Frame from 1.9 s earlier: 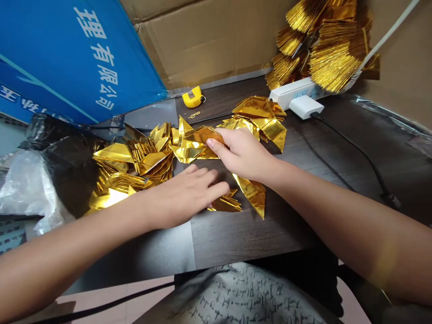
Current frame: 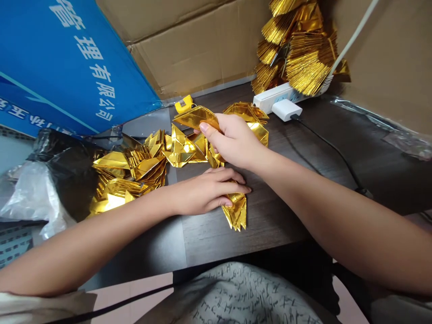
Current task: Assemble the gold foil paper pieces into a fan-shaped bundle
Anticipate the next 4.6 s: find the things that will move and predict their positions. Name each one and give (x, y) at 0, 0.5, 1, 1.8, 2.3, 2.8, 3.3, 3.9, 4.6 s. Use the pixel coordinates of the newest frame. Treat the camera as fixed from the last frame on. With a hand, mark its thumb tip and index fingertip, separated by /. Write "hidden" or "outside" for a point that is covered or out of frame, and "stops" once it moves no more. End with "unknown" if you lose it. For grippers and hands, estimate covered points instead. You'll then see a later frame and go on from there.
fan-shaped stack of folded gold foil: (234, 207) (234, 207) (214, 204) (191, 179) (189, 176) (184, 176) stops
flat bunch of folded gold foil: (197, 118) (198, 119) (194, 133) hidden hidden hidden hidden hidden hidden
left hand: (236, 205)/(248, 195) (225, 202)/(230, 191) (203, 193)/(209, 198) (183, 183)/(188, 174) (183, 181)/(186, 173) (184, 184)/(179, 159) (185, 188)/(179, 162) (180, 184)/(178, 162) (180, 182)/(180, 185)
right hand: (198, 123)/(200, 138) (197, 124)/(202, 138) (197, 135)/(204, 148) (187, 184)/(192, 183) (193, 184)/(183, 176) (191, 180)/(170, 162) (191, 179)/(171, 168) (190, 178)/(183, 178) (190, 182)/(183, 181)

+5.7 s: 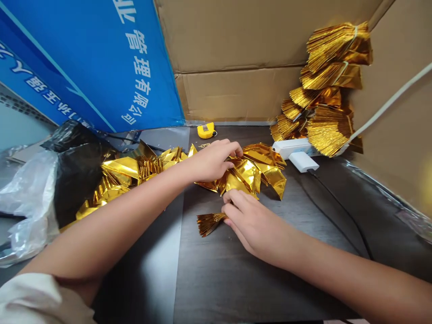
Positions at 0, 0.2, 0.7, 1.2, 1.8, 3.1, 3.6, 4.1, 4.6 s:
fan-shaped stack of folded gold foil: (213, 221) (216, 219) (218, 216) stops
wide folded gold foil piece: (244, 176) (247, 175) (247, 175) (254, 174) (260, 175) (249, 173) stops
left hand: (230, 164)/(240, 157) (235, 172)/(240, 165) (234, 171)/(244, 164) (239, 175)/(248, 168) (246, 176)/(258, 163) (231, 175)/(229, 173) (230, 180)/(226, 179) (227, 174)/(227, 176) (227, 174)/(228, 177)
right hand: (230, 217)/(228, 224) (232, 214)/(230, 218) (233, 211)/(231, 214) (234, 210)/(230, 209) (233, 209)/(229, 204) (233, 208)/(230, 210) stops

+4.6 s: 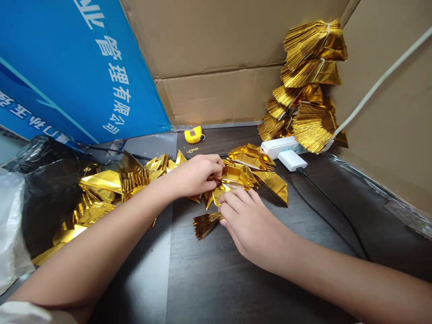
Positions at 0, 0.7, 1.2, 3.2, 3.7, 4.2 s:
fan-shaped stack of folded gold foil: (209, 223) (209, 223) (200, 235) (178, 293) (190, 269) (201, 275)
folded gold foil piece: (226, 171) (234, 165) (190, 176) (185, 218) stops
left hand: (216, 181)/(217, 184) (216, 166)/(218, 158) (172, 193)/(166, 176) unknown
right hand: (223, 219)/(222, 218) (224, 217)/(222, 219) (224, 222)/(213, 224) (202, 265)/(177, 263) (206, 251)/(173, 234) (214, 254)/(194, 265)

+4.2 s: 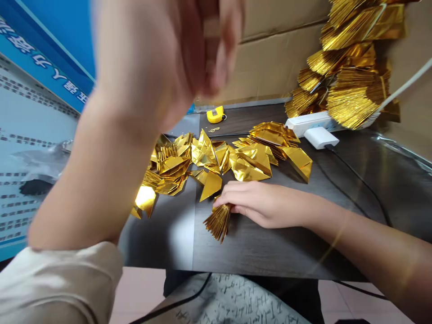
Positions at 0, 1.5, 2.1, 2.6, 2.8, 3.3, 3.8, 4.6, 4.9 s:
fan-shaped stack of folded gold foil: (220, 219) (228, 198) (231, 194) (229, 202) (227, 202) (222, 198) (217, 193) stops
folded gold foil piece: (210, 184) (221, 181) (218, 181) (216, 175) (215, 174) (213, 175) (218, 176) (221, 184) hidden
left hand: outside/(246, 42) (202, 187)/(206, 179) (207, 201)/(206, 191) (203, 189)/(201, 186) (201, 186)/(197, 185) (199, 180)/(196, 174) (201, 180)/(208, 163) (209, 186)/(221, 185) (211, 191)/(217, 194)
right hand: (231, 206)/(215, 211) (240, 181)/(223, 187) (238, 186)/(220, 181) (236, 190)/(219, 187) (234, 189)/(217, 188) (233, 187)/(216, 185) (230, 186)/(214, 183) (232, 193)/(209, 175) (229, 195)/(206, 176)

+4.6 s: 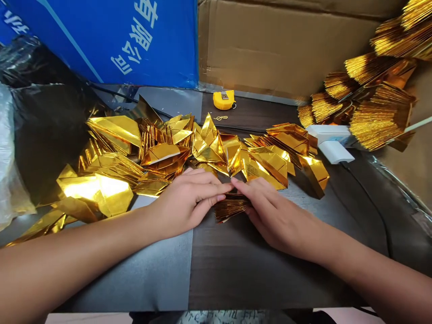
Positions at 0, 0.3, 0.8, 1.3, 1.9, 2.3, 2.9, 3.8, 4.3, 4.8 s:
fan-shaped stack of folded gold foil: (234, 207) (231, 207) (235, 206) (235, 201) (233, 207) (229, 205) (219, 217) stops
folded gold foil piece: (211, 168) (211, 168) (211, 168) (211, 168) (211, 168) (217, 178) (226, 190) (218, 188) stops
left hand: (221, 195)/(237, 194) (225, 201)/(228, 205) (240, 226)/(232, 183) (225, 208)/(228, 184) (224, 208)/(224, 188) (218, 203)/(228, 175) (213, 190)/(212, 193) (207, 189)/(205, 194) (204, 189)/(199, 184) (205, 189)/(202, 181)
right hand: (250, 207)/(227, 181) (243, 208)/(222, 182) (241, 209)/(226, 171) (238, 211)/(228, 188) (239, 209)/(236, 206) (239, 207)/(234, 208) (237, 214)/(232, 215) (235, 215)/(227, 213) stops

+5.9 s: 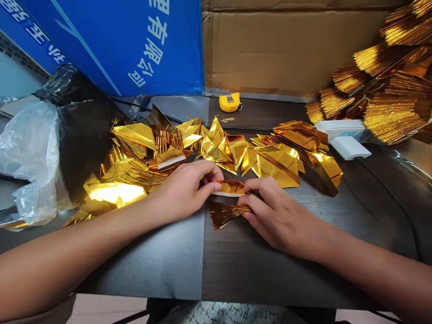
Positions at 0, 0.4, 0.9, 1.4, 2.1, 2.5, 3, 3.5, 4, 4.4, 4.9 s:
fan-shaped stack of folded gold foil: (227, 213) (229, 211) (229, 212) (230, 210) (233, 204) (239, 204) (241, 201) (233, 211) (231, 211) (233, 207) (233, 205)
folded gold foil piece: (229, 188) (232, 194) (228, 194) (234, 179) (229, 180) (235, 166) (234, 174) (234, 181) (230, 196) hidden hidden
left hand: (220, 185)/(220, 187) (225, 191)/(226, 194) (215, 190)/(226, 194) (207, 177)/(215, 189) (211, 193)/(227, 185) (219, 174)/(224, 173) (221, 175)/(224, 171) (222, 186)/(219, 187) (225, 198)/(225, 201) (231, 200)/(231, 202) (249, 241)/(234, 180)
right hand: (246, 210)/(241, 207) (247, 207)/(242, 204) (247, 209)/(239, 207) (249, 207)/(241, 204) (250, 203)/(242, 203) (255, 204)/(247, 201) (259, 201)/(251, 197) (249, 205)/(240, 202) (248, 206)/(233, 201) (248, 206)/(229, 190) (245, 209)/(223, 186)

